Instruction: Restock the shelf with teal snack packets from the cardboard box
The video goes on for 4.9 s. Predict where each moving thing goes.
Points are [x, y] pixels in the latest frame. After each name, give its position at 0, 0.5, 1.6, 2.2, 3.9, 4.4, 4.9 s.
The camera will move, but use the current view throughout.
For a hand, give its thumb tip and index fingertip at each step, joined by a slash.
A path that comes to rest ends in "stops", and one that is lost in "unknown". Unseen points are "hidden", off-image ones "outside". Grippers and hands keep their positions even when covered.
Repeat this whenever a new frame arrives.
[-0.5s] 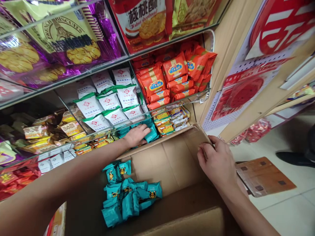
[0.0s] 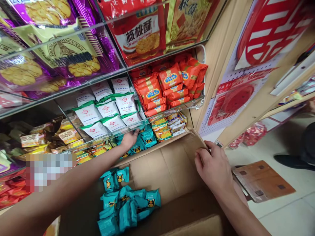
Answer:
teal snack packet: [153, 199] [153, 199] [152, 211] [146, 214] hidden hidden hidden
left hand: [138, 128]/[138, 127] [142, 129]/[139, 127] [152, 211]/[155, 199] [142, 213]/[144, 191] unknown
right hand: [198, 155]/[198, 153] [199, 154]/[198, 152] [200, 160]/[200, 160] [153, 201]/[156, 194] [208, 156]/[206, 154] [205, 158]/[205, 155] [205, 162]/[204, 157]

